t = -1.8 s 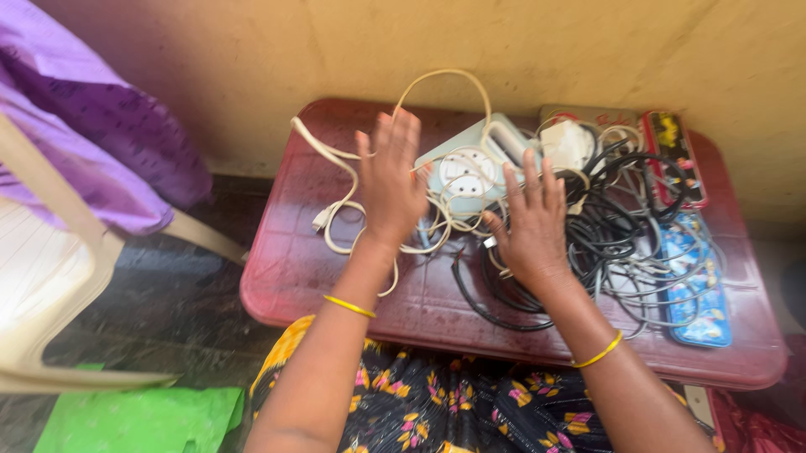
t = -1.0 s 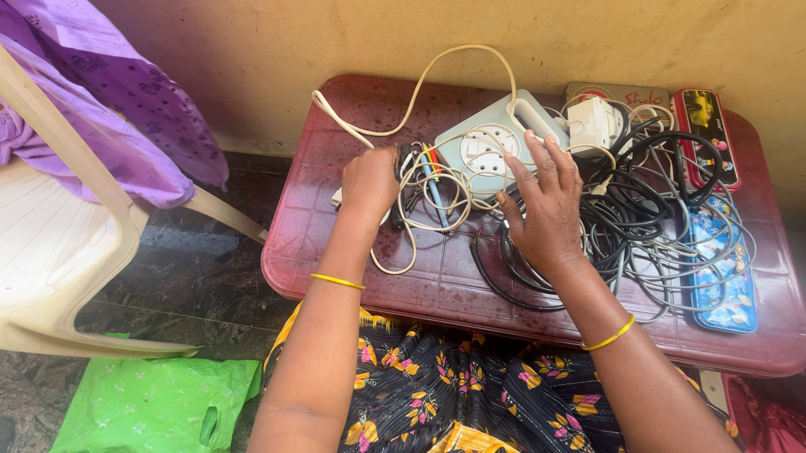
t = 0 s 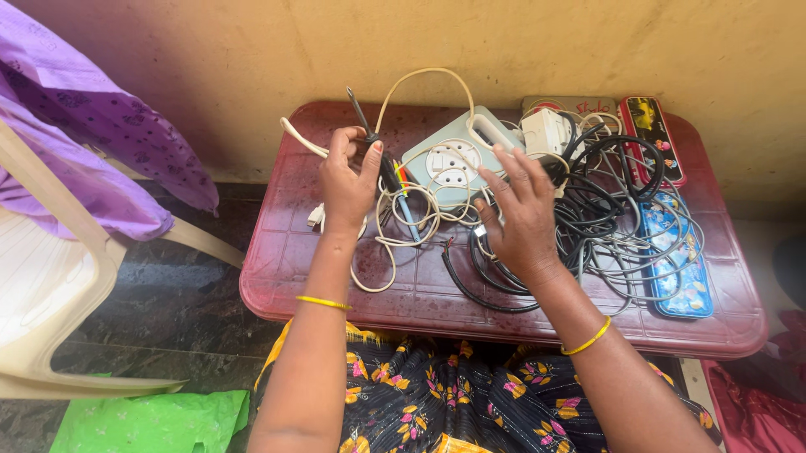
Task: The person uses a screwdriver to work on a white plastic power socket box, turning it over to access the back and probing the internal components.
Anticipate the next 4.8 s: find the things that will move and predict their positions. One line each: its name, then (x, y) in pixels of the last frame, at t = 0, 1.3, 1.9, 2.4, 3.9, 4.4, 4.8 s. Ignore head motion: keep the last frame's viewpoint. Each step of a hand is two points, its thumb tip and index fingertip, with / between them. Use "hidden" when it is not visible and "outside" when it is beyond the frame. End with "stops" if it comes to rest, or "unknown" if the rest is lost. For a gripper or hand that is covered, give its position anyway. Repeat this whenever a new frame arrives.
black-handled screwdriver: (374, 142) (530, 170) (551, 153) (566, 150) (502, 172) (491, 183) (578, 145)
tangle of thin white cables: (416, 214) (416, 214) (416, 214) (416, 214) (453, 203) (458, 205) (329, 161)
thick cream power cord: (382, 113) (382, 113) (386, 140) (381, 121) (381, 138) stops
left hand: (378, 145)/(365, 138) (470, 209)/(473, 182) (487, 214)/(480, 159) (385, 165)/(396, 153) (462, 241)/(464, 175) (455, 215)/(454, 181) (338, 156)/(308, 138)
right hand: (480, 203)/(483, 170) (519, 187)/(540, 169) (521, 172)/(542, 154) (533, 160)/(555, 145) (506, 186)/(513, 174) (472, 204)/(477, 197) (547, 159)/(556, 142)

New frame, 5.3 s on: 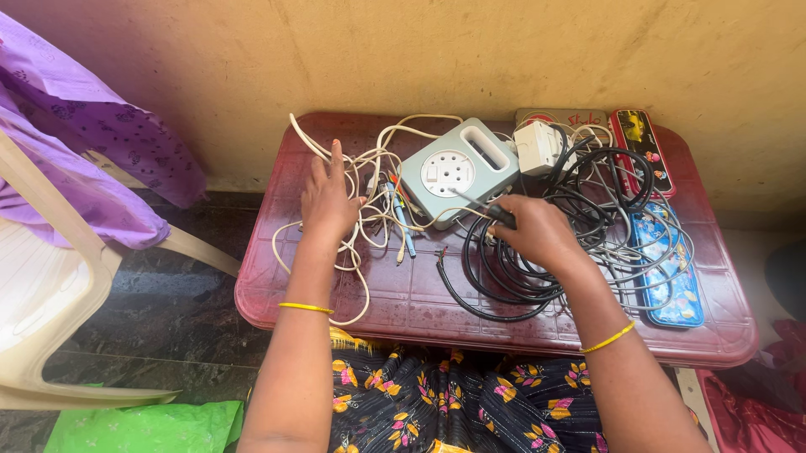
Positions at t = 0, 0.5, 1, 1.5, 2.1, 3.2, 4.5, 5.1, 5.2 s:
black-handled screwdriver: (491, 210) (484, 191) (539, 157) (509, 161) (699, 102) (514, 202) (532, 192) stops
white socket box with switch: (539, 147) (539, 147) (539, 147) (537, 133) (600, 116) (453, 196) (476, 178) (493, 214) (495, 218)
tangle of thin white cables: (359, 201) (347, 209) (358, 210) (344, 196) (339, 203) stops
left hand: (364, 201)/(333, 140) (450, 232)/(447, 206) (353, 170)/(334, 143) (389, 185)/(387, 159) (410, 182)/(407, 157) (422, 179)/(442, 152) (430, 171)/(426, 174) (459, 201)/(459, 188) (474, 203)/(461, 195)
right hand: (491, 231)/(497, 214) (463, 217)/(465, 210) (532, 175)/(545, 153) (531, 165)/(528, 143) (641, 100)/(658, 94) (494, 201)/(506, 184) (502, 201)/(517, 193) (502, 217)/(521, 196) (497, 221)/(517, 197)

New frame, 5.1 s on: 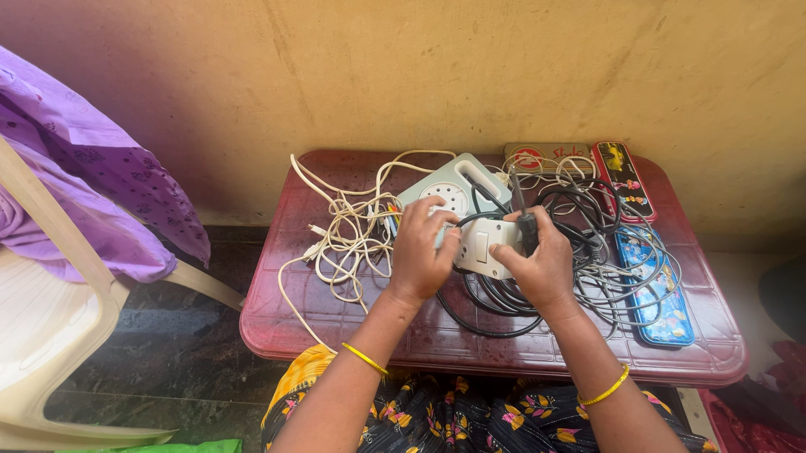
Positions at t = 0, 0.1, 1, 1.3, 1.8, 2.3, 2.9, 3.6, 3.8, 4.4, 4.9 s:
black-handled screwdriver: (525, 220) (521, 221) (481, 298) (456, 306) (499, 233) (490, 258) (477, 262) (546, 216) (569, 218) (573, 211) (577, 212)
white socket box with switch: (486, 247) (489, 250) (460, 225) (435, 237) (442, 237) (343, 182) (408, 207) (488, 196) (517, 195) (514, 201) (529, 196)
left hand: (455, 232)/(453, 221) (468, 234)/(456, 227) (418, 209)/(450, 210) (415, 211)/(428, 193) (420, 236)/(434, 189) (297, 186)/(305, 168) (361, 200)/(371, 166) (459, 238)/(438, 181) (433, 235)/(448, 187) (486, 274)/(490, 250) (430, 236)/(429, 212)
right hand: (495, 247)/(512, 226) (491, 250)/(508, 228) (481, 270)/(481, 243) (460, 289)/(449, 266) (487, 244)/(492, 229) (487, 283)/(493, 271) (452, 259)/(467, 237) (524, 213)/(529, 197) (569, 196)/(548, 194) (572, 196)/(546, 191) (584, 194)/(554, 188)

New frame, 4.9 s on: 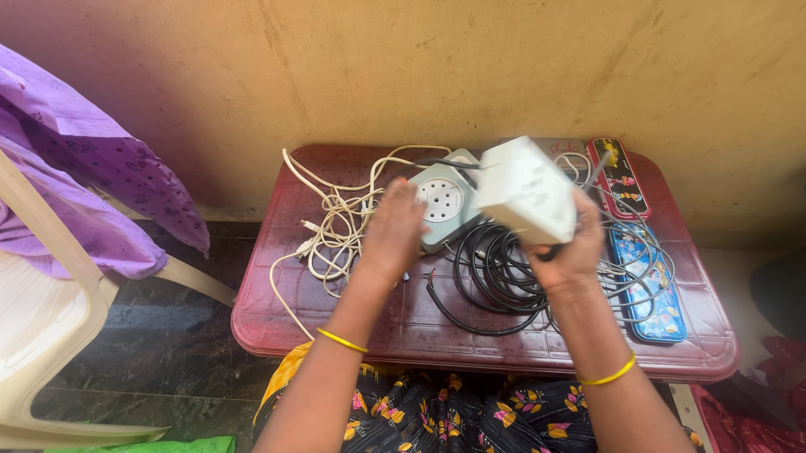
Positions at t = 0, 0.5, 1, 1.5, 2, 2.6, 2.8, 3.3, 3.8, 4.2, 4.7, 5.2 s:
black-handled screwdriver: (573, 208) (544, 201) (520, 204) (487, 208) (477, 208) (480, 206) (480, 206) (478, 204) (477, 202) (477, 202) (485, 204) (478, 201)
white socket box with switch: (525, 191) (469, 209) (456, 208) (376, 176) (401, 188) (406, 188) (407, 190) (407, 191) (407, 190) (405, 190) (407, 191) (398, 189)
left hand: (426, 232)/(425, 208) (438, 229)/(442, 189) (444, 226)/(448, 204) (381, 193)/(374, 176) (404, 211)/(395, 189) (409, 212)/(396, 187) (409, 213)/(395, 188) (409, 213)/(396, 187) (409, 209)/(397, 185) (410, 211)/(395, 185) (411, 213)/(398, 188) (404, 209)/(390, 185)
right hand: (579, 189)/(550, 183) (521, 203)/(509, 205) (503, 208)/(496, 204) (487, 228)/(499, 197) (485, 229)/(483, 210) (485, 228)/(486, 208) (488, 231)/(484, 209) (488, 226)/(487, 217) (485, 227)/(483, 217) (493, 229)/(487, 202) (497, 222)/(514, 203) (495, 230)/(496, 213)

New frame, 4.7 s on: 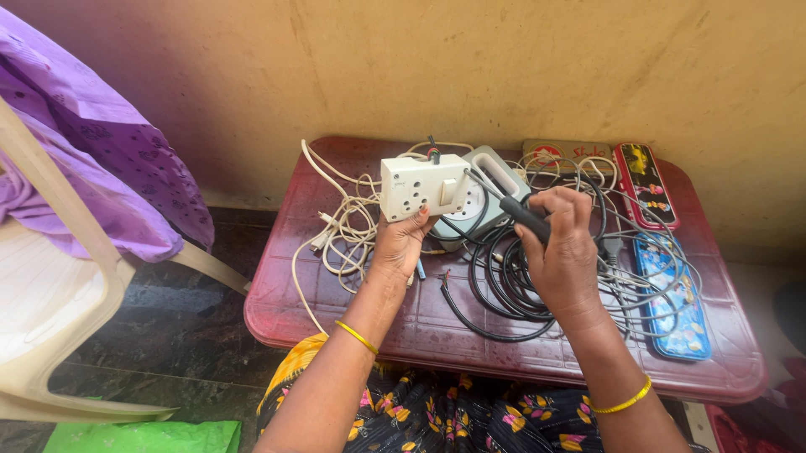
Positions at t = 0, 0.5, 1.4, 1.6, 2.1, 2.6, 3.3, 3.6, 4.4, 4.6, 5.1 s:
black-handled screwdriver: (508, 204) (500, 201) (501, 199) (511, 201) (506, 200) (512, 207) (498, 217) (509, 196) (488, 233) (486, 233) (505, 219)
white socket box with switch: (424, 186) (416, 184) (413, 183) (419, 185) (414, 184) (421, 188) (421, 183) (396, 180) (402, 191) stops
left hand: (427, 209)/(415, 183) (421, 205)/(407, 180) (417, 206)/(404, 180) (419, 208)/(407, 182) (415, 206)/(402, 179) (421, 211)/(408, 181) (418, 206)/(408, 182) (391, 193)/(388, 175) (384, 190)/(385, 169) (388, 192)/(390, 165) (398, 201)/(398, 165)
right hand: (520, 223)/(538, 204) (517, 232)/(518, 214) (517, 224)/(532, 204) (531, 216)/(544, 211) (526, 223)/(543, 217) (528, 219)/(548, 217) (526, 224)/(510, 225) (525, 220)/(521, 202) (497, 243)/(503, 232) (495, 246)/(501, 233) (538, 219)/(526, 220)

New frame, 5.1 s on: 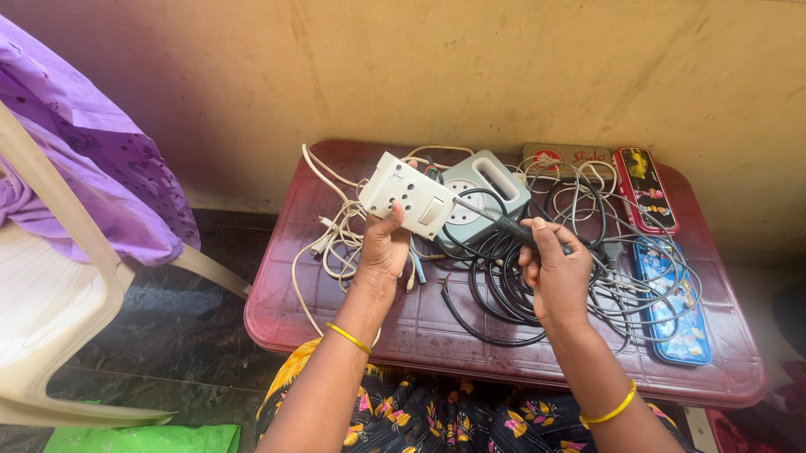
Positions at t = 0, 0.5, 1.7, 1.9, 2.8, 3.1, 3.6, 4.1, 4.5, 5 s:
black-handled screwdriver: (504, 224) (490, 227) (497, 214) (496, 216) (496, 220) (514, 214) (567, 188) (533, 203) (509, 210) (515, 210)
white socket box with switch: (407, 196) (406, 195) (401, 191) (400, 191) (435, 207) (452, 211) (490, 208) (453, 200) (438, 196) (442, 200)
left hand: (397, 205)/(397, 169) (398, 202)/(399, 168) (398, 200)/(393, 167) (396, 201)/(393, 165) (399, 212)/(424, 187) (412, 216)/(444, 194) (455, 236)/(465, 196) (440, 216)/(432, 190) stops
right hand: (536, 224)/(524, 225) (506, 251)/(493, 230) (525, 229)/(524, 218) (523, 223)/(522, 213) (470, 243)/(478, 235) (476, 241)/(495, 225) (531, 219)/(545, 207) (517, 220)/(529, 204) (516, 230)/(527, 215) (521, 228)/(529, 213)

